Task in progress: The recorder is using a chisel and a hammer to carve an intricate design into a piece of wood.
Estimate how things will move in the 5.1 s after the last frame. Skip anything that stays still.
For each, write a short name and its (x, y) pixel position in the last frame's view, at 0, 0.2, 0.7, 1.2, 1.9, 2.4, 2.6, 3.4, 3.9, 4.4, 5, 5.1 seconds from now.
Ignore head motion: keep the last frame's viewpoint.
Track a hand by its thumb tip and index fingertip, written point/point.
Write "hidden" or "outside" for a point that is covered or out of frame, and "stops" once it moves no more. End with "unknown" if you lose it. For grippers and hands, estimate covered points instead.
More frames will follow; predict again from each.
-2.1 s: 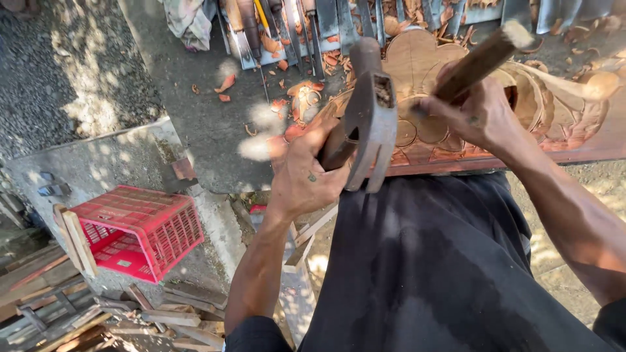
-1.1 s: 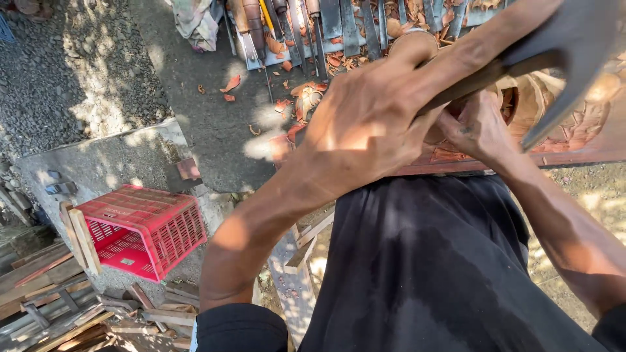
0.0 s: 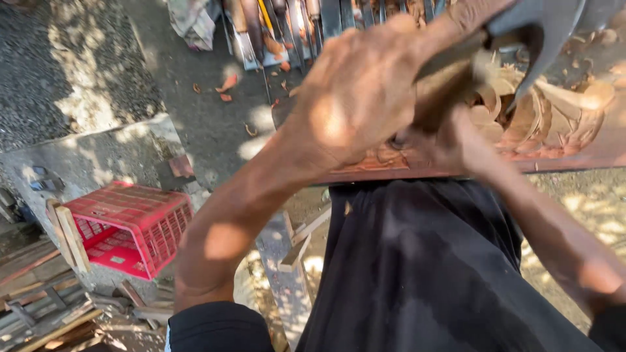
claw hammer: (494, 34) (463, 37) (414, 27) (372, 54) (330, 82) (317, 112) (317, 75) (299, 108) (331, 162) (293, 221) (308, 212) (307, 212)
wooden-handled chisel: (445, 98) (442, 75) (451, 52) (433, 62) (535, 83) (414, 66) (421, 100) (513, 67) (607, 73) (377, 206) (384, 168) (380, 167)
left hand: (438, 69)/outside (404, 74)/(447, 7) (421, 39)/outside (399, 45)/(408, 14) (336, 111)/(310, 52) (323, 143)/(298, 93) (316, 108)/(291, 53) (320, 132)/(290, 75) (350, 187)/(331, 159) (322, 220)/(303, 211) (345, 219)/(326, 207) (345, 220)/(328, 207)
right hand: (408, 131)/(415, 115) (419, 103)/(430, 82) (418, 109)/(426, 83) (412, 108)/(426, 92) (536, 109)/(531, 76) (406, 109)/(416, 94) (408, 113)/(406, 100) (497, 107)/(484, 97) (585, 103)/(585, 37) (377, 227)/(365, 199) (369, 193)/(371, 167) (368, 191)/(378, 166)

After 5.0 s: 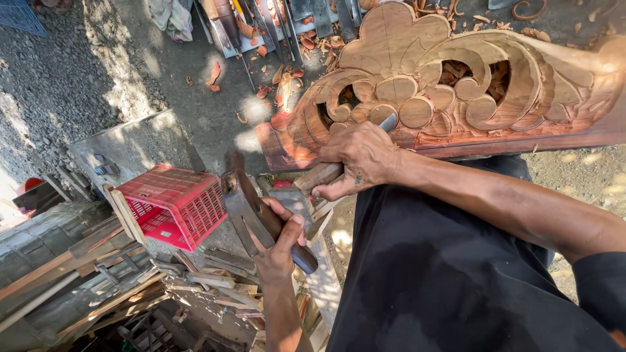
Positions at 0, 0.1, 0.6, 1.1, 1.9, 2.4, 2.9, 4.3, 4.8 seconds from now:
claw hammer: (259, 215) (259, 215) (197, 250) (243, 245) (299, 202) (182, 273) (166, 280) (259, 207) (266, 215)
wooden-handled chisel: (337, 164) (335, 163) (344, 164) (352, 161) (352, 156) (356, 170) (351, 161) (335, 168) (334, 164)
left hand: (298, 219)/(279, 208) (298, 221)/(280, 208) (258, 235)/(232, 231) (276, 233)/(265, 222) (328, 222)/(311, 196) (257, 238)/(228, 244) (250, 245)/(221, 248) (292, 214)/(285, 211) (302, 220)/(295, 235)
right hand: (321, 192)/(326, 164) (322, 189)/(335, 162) (335, 184)/(338, 158) (344, 190)/(344, 163) (351, 171)/(348, 147) (348, 193)/(359, 168) (344, 180)/(351, 161) (325, 194)/(343, 170) (325, 185)/(342, 166)

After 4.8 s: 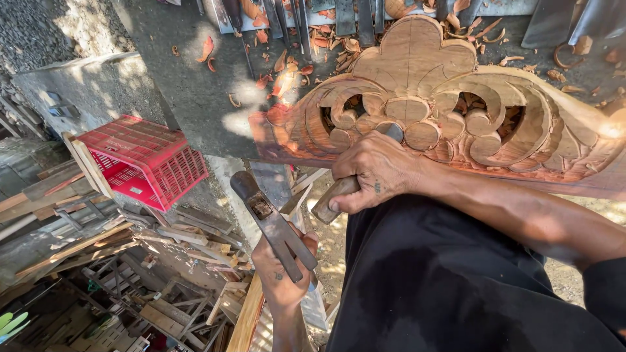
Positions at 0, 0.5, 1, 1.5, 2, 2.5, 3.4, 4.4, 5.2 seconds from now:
claw hammer: (272, 225) (332, 234) (263, 248) (276, 251) (329, 254) (325, 249) (281, 252) (289, 230) (343, 254)
wooden-handled chisel: (350, 181) (356, 179) (356, 190) (357, 184) (363, 185) (361, 189) (352, 175) (365, 200) (367, 198)
left hand: (309, 234)/(300, 249) (340, 237)/(329, 233) (303, 243)/(288, 243) (313, 244)/(297, 244) (345, 250)/(334, 248) (348, 252)/(328, 246) (305, 261)/(298, 245) (320, 242)/(312, 244) (352, 259)/(340, 254)
right hand: (338, 204)/(357, 183) (352, 187)/(354, 178) (346, 218)/(362, 193) (344, 209)/(367, 189) (344, 198)/(373, 186) (339, 188)/(372, 180) (331, 179)/(356, 177) (342, 196)/(369, 194) (343, 177)/(381, 181)

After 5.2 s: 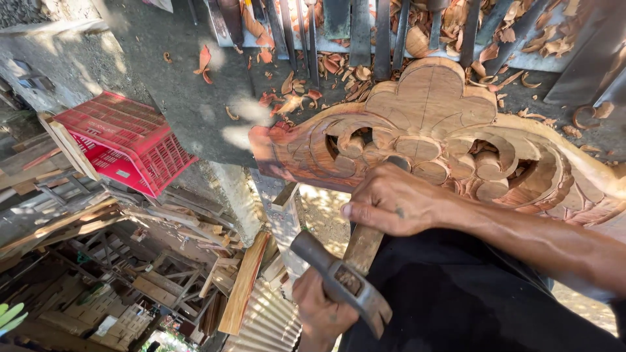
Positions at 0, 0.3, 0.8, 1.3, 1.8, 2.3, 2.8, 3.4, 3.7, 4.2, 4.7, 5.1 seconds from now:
claw hammer: (342, 282) (338, 283) (323, 250) (286, 234) (265, 240) (359, 331) outside outside (487, 330) (477, 316) (427, 316) (435, 319)
wooden-handled chisel: (370, 233) (370, 240) (450, 197) (396, 289) (345, 281) (433, 309) (445, 282) (446, 280) (455, 284) (459, 257) (426, 268) (420, 267)
left hand: (351, 285)/(339, 282) (360, 285)/(341, 281) (347, 264)/(338, 253) (305, 251)/(298, 239) (278, 260)/(274, 251) (376, 309)/(362, 306) outside (458, 326)/(452, 333) (471, 311)/(467, 323) (468, 315)/(457, 314) (434, 326)/(430, 316) (445, 326)/(441, 322)
right hand: (346, 211)/(384, 213) (346, 218)/(381, 218) (439, 154)/(426, 168) (375, 295)/(380, 238) (333, 302)/(347, 267) (419, 342)/(436, 306) (427, 287)/(447, 273) (425, 280)/(447, 265) (435, 283)/(453, 266) (442, 276)/(451, 257) (414, 273)/(424, 264) (407, 269)/(419, 261)

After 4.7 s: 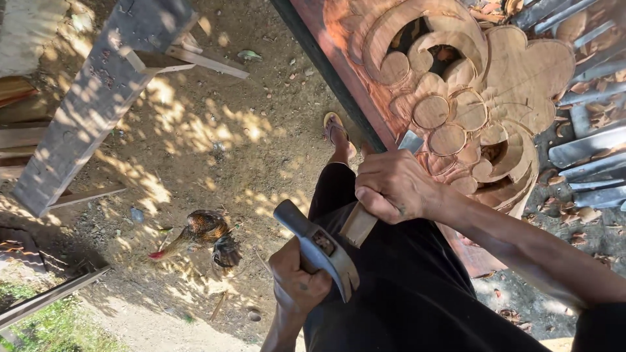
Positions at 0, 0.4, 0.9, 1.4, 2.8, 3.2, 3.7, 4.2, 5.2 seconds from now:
claw hammer: (318, 249) (320, 256) (329, 280) (341, 257) (324, 236) (311, 222) (292, 235) (317, 195) (387, 266)
wooden-handled chisel: (379, 196) (377, 191) (375, 188) (379, 184) (375, 170) (369, 175) (363, 160) (366, 153) (413, 207)
left hand: (326, 259)/(314, 252) (335, 263)/(316, 263) (351, 244)/(338, 245) (359, 245)/(344, 236) (354, 225)/(339, 227) (338, 227)/(326, 238) (329, 223)/(314, 236) (337, 214)/(323, 215) (382, 274)/(362, 266)
right hand: (363, 195)/(373, 193) (366, 185)/(374, 187) (364, 176)/(377, 181) (369, 174)/(376, 178) (371, 158)/(381, 163) (361, 164)/(367, 168) (361, 137)/(370, 151) (369, 127)/(375, 142) (391, 201)/(412, 199)

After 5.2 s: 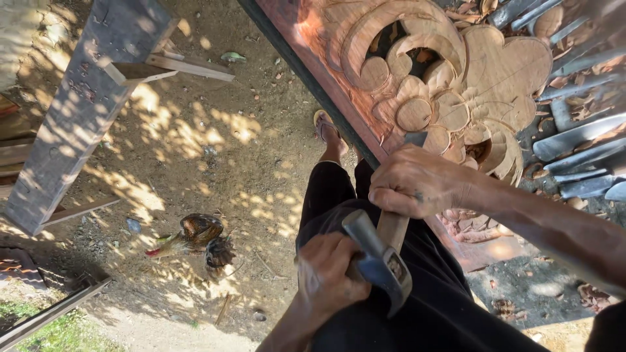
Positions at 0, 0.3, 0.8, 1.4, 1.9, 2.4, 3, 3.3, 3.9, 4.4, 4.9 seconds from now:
claw hammer: (377, 266) (391, 282) (385, 259) (315, 201) (296, 196) (313, 221) (353, 232) (402, 264) (467, 179) (468, 173) (489, 180)
wooden-handled chisel: (399, 205) (407, 209) (574, 144) hidden hidden (558, 121) (480, 79) (478, 89) (476, 105) (474, 118) hidden
left hand: (372, 274)/(351, 268) (376, 278)/(362, 271) (372, 256)/(364, 252) (313, 217)/(300, 199) (296, 212)/(284, 202) (310, 237)/(298, 217) (334, 218)/(331, 240) (355, 220)/(363, 299) (410, 160)/(481, 162) (435, 152)/(496, 150) (484, 187)/(518, 150)
right hand: (377, 201)/(398, 197) (383, 201)/(406, 197) (522, 168)/(515, 153) (516, 53)/(539, 23) (548, 74)/(561, 62) (469, 139)/(486, 120) (441, 122)/(449, 105) (462, 112)/(459, 94) (448, 133)/(447, 123) (451, 139)/(450, 124) (462, 138)/(468, 103)

